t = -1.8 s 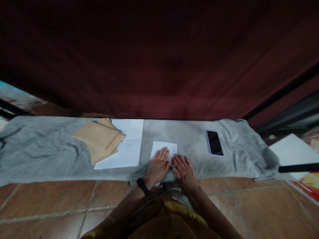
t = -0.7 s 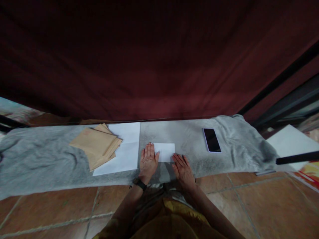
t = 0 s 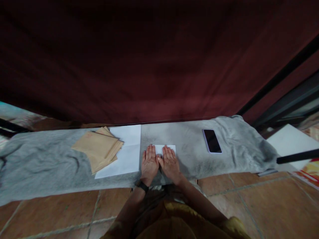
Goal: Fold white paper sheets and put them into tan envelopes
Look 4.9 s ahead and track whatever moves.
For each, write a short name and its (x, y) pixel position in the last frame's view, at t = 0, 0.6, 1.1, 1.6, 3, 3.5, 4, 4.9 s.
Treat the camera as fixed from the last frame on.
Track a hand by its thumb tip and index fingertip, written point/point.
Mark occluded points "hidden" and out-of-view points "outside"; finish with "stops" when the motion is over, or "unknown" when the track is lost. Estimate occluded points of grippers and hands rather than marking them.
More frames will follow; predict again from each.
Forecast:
left hand: (156, 157)/(154, 147) (159, 156)/(154, 147) (159, 156)/(154, 147) (170, 160)/(169, 150) (158, 156)/(154, 147) (155, 154)/(153, 149) unknown
right hand: (160, 159)/(163, 149) (168, 160)/(174, 149) (171, 166)/(174, 155) (174, 173)/(173, 162) (167, 159)/(169, 149) (171, 159)/(174, 149) (164, 168)/(164, 154) (169, 161)/(168, 152)

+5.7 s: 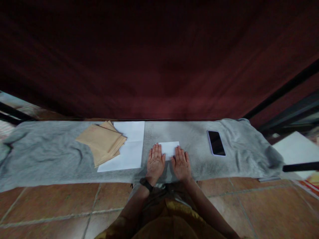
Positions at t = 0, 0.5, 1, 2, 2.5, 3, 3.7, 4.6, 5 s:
tan envelope: (99, 138) (99, 138) (99, 138) (99, 138) (99, 138) (99, 138) (99, 138) (134, 152) (137, 165)
left hand: (163, 156)/(160, 146) (161, 156)/(158, 146) (163, 155)/(160, 145) (163, 154)/(159, 145) (162, 156)/(161, 146) (162, 168)/(161, 156) (128, 156)/(128, 148) (145, 173)/(151, 168) (152, 179)/(152, 154)
right hand: (173, 159)/(175, 149) (172, 157)/(174, 147) (171, 155)/(172, 145) (173, 153)/(175, 145) (167, 155)/(167, 146) (169, 156)/(167, 149) (163, 161)/(159, 154) (150, 160)/(147, 156) (159, 164)/(155, 163)

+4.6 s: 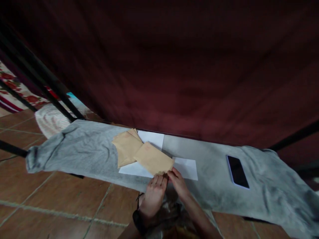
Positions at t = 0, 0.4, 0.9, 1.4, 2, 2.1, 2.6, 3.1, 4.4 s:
tan envelope: (154, 160) (155, 174) (161, 179) (165, 179) (171, 185) (171, 185) (172, 185) (158, 176) (158, 178)
left hand: (162, 184)/(168, 180) (168, 192)/(171, 166) (166, 197)/(171, 167) (171, 191)/(175, 169) (165, 198)/(173, 172) (163, 196)/(172, 171) (164, 191)/(173, 172) (153, 186)/(156, 165) (154, 189)/(156, 166)
right hand: (169, 171)/(165, 167) (177, 178)/(172, 176) (184, 181)/(181, 180) (190, 178)/(186, 180) (187, 183)/(180, 182) (188, 182)/(181, 184) (192, 177)/(186, 181) (190, 170)/(196, 169) (202, 173)/(201, 173)

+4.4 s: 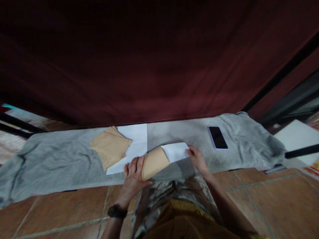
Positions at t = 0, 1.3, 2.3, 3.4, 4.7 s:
tan envelope: (149, 167) (159, 164) (164, 153) (166, 147) (165, 147)
left hand: (146, 178)/(142, 157) (156, 176)/(154, 155) (145, 164)/(138, 162) (161, 152)/(159, 145) (173, 149)/(174, 141)
right hand: (187, 150)/(186, 150) (178, 163)/(176, 157) (180, 158)/(181, 156) (186, 155)/(185, 152) (175, 161)/(171, 155)

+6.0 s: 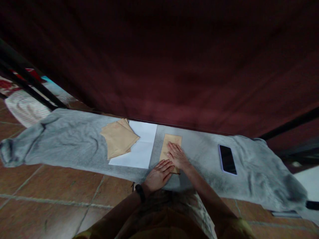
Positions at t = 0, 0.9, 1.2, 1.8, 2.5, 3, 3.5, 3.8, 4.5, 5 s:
tan envelope: (170, 153) (171, 153) (171, 153) (171, 152) (172, 153) (171, 153) (174, 148) (178, 146) (175, 151) (174, 151)
left hand: (171, 175)/(175, 169) (167, 169)/(173, 165) (175, 158)/(177, 150) (181, 147)/(181, 138) (167, 159)/(166, 147) (161, 166)/(162, 158) (172, 164)/(170, 156) (177, 165)/(172, 156) (176, 161)/(177, 152) (184, 145)/(184, 137)
right hand: (168, 154)/(167, 146) (172, 180)/(169, 169) (170, 180)/(168, 169) (170, 180)/(168, 168) (169, 180)/(169, 168) (169, 180)/(170, 168) (177, 169)/(174, 161) (183, 164)/(177, 166) (175, 177)/(175, 166) (174, 177)/(175, 165)

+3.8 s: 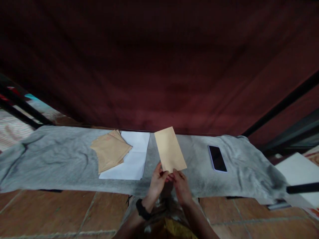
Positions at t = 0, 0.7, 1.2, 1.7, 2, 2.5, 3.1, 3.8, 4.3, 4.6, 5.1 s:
tan envelope: (170, 150) (168, 156) stops
left hand: (169, 169)/(166, 162) (169, 166)/(170, 157) (177, 149)/(176, 142) (176, 160)/(177, 152) (176, 169)/(177, 158) (174, 192)/(176, 175) (173, 194)/(177, 179) (173, 193)/(173, 178) (173, 178)/(172, 168) (175, 161)/(174, 152) (175, 155)/(175, 147)
right hand: (175, 167)/(170, 171) (169, 182)/(169, 172) (169, 182)/(169, 170) (170, 183)/(169, 171) (174, 184)/(171, 174) (177, 178)/(173, 172) (168, 157)/(168, 149) (172, 173)/(172, 162) (173, 187)/(170, 176) (172, 186)/(171, 173) (172, 185)/(171, 173)

